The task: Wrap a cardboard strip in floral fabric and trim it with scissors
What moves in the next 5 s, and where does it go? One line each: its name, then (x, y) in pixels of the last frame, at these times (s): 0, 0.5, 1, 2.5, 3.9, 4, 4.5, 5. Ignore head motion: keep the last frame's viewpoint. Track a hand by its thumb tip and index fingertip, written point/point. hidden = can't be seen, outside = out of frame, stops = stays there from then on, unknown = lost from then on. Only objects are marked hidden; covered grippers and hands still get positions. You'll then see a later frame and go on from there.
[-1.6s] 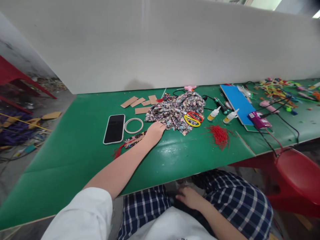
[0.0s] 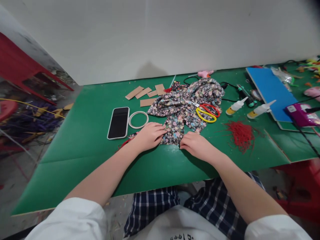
black floral cardboard strip with red tassel: (133, 137) (139, 135) (146, 133) (174, 137) stops
left hand: (163, 135)/(168, 132) (159, 130)/(160, 127) (141, 140)/(141, 126) (161, 133)/(162, 132) (154, 134)/(155, 134) stops
right hand: (180, 147)/(182, 148) (186, 140)/(185, 141) (185, 137)/(184, 138) (182, 135)/(178, 133) (183, 135)/(181, 134) stops

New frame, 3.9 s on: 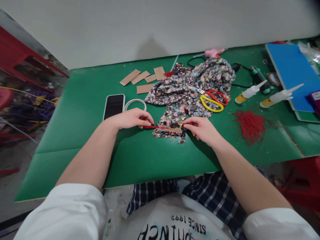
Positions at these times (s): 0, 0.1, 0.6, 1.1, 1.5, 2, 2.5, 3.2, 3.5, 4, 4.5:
left hand: (152, 125)/(153, 125) (152, 125)/(153, 125) (151, 125)/(153, 127) (152, 126)/(153, 127) (152, 127)/(152, 129) (152, 127)/(152, 130) (156, 121)/(153, 124) (159, 121)/(161, 122) (168, 131)/(169, 125) (173, 138)/(174, 129) (173, 139)/(176, 129)
right hand: (184, 126)/(182, 125) (184, 126)/(182, 125) (185, 126)/(182, 125) (185, 126)/(182, 126) (185, 126)/(182, 126) (185, 127)/(182, 126) (185, 126)/(182, 126) (185, 125)/(182, 125) (185, 125)/(183, 125) (185, 125)/(183, 124) (193, 116)/(191, 116)

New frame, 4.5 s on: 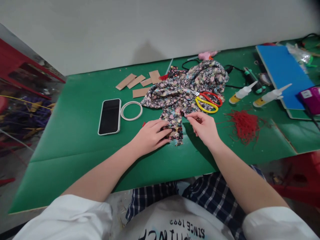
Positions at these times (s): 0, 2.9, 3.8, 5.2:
scissors with red and yellow handles: (206, 100) (221, 124) hidden hidden
left hand: (170, 142)/(172, 131) (189, 161)/(181, 138) stops
right hand: (188, 118)/(186, 118) (216, 130)/(227, 130) unknown

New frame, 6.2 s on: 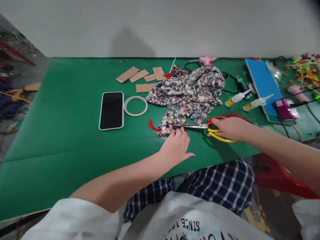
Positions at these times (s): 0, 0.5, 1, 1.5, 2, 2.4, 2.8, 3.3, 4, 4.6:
scissors with red and yellow handles: (213, 127) (212, 127) (213, 126) (212, 126) (213, 124) (211, 124) (209, 124) (207, 123) (207, 126) (202, 127)
right hand: (211, 133)/(214, 125) (212, 131)/(214, 125) (208, 135)/(213, 125) (209, 132)/(214, 125) (209, 135)/(216, 120) (206, 135)/(212, 120) (206, 130)/(212, 121) (206, 128)/(211, 120) (202, 136)/(209, 123) (197, 132)/(204, 125)

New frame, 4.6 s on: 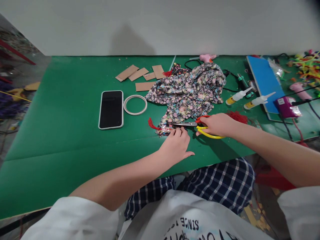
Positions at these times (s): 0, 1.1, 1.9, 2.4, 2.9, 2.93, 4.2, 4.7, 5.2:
scissors with red and yellow handles: (202, 125) (203, 123) (193, 123) (193, 121) (195, 118) (195, 117) (204, 114) (208, 115) (208, 115)
left hand: (194, 154)/(186, 133) (194, 154)/(187, 133) (194, 154)/(188, 131) (194, 154)/(187, 132) (194, 154)/(187, 132) (194, 154)/(187, 132) (191, 148)/(187, 133) (171, 134)/(169, 124) (173, 139)/(167, 128)
right hand: (197, 131)/(204, 124) (197, 132)/(206, 120) (191, 128)/(196, 120) (193, 125)/(197, 117) (187, 121)/(194, 120) (187, 120)/(194, 121) (204, 114)/(203, 111) (184, 136)/(182, 126) (184, 134)/(182, 125)

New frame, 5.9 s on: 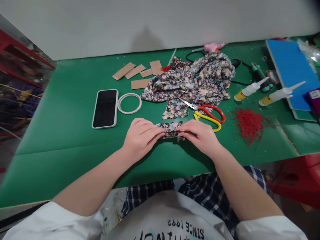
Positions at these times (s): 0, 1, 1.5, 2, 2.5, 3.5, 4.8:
black floral cardboard strip with red tassel: (170, 129) (168, 132) (168, 131) (167, 130) (171, 122) (171, 120) (151, 120)
small floral fabric piece: (173, 139) (173, 139) (173, 139) (173, 139) (173, 139) (173, 139) (167, 132)
left hand: (163, 135)/(164, 131) (167, 143)/(160, 126) (167, 142)/(162, 124) (154, 122)/(147, 103) (141, 109)/(145, 115) (150, 117)/(152, 114) (148, 125)/(148, 121)
right hand: (180, 133)/(177, 130) (177, 139)/(179, 125) (177, 136)/(174, 119) (174, 134)/(174, 130) (177, 129)/(178, 126) (175, 130)/(176, 126) (181, 129)/(182, 130)

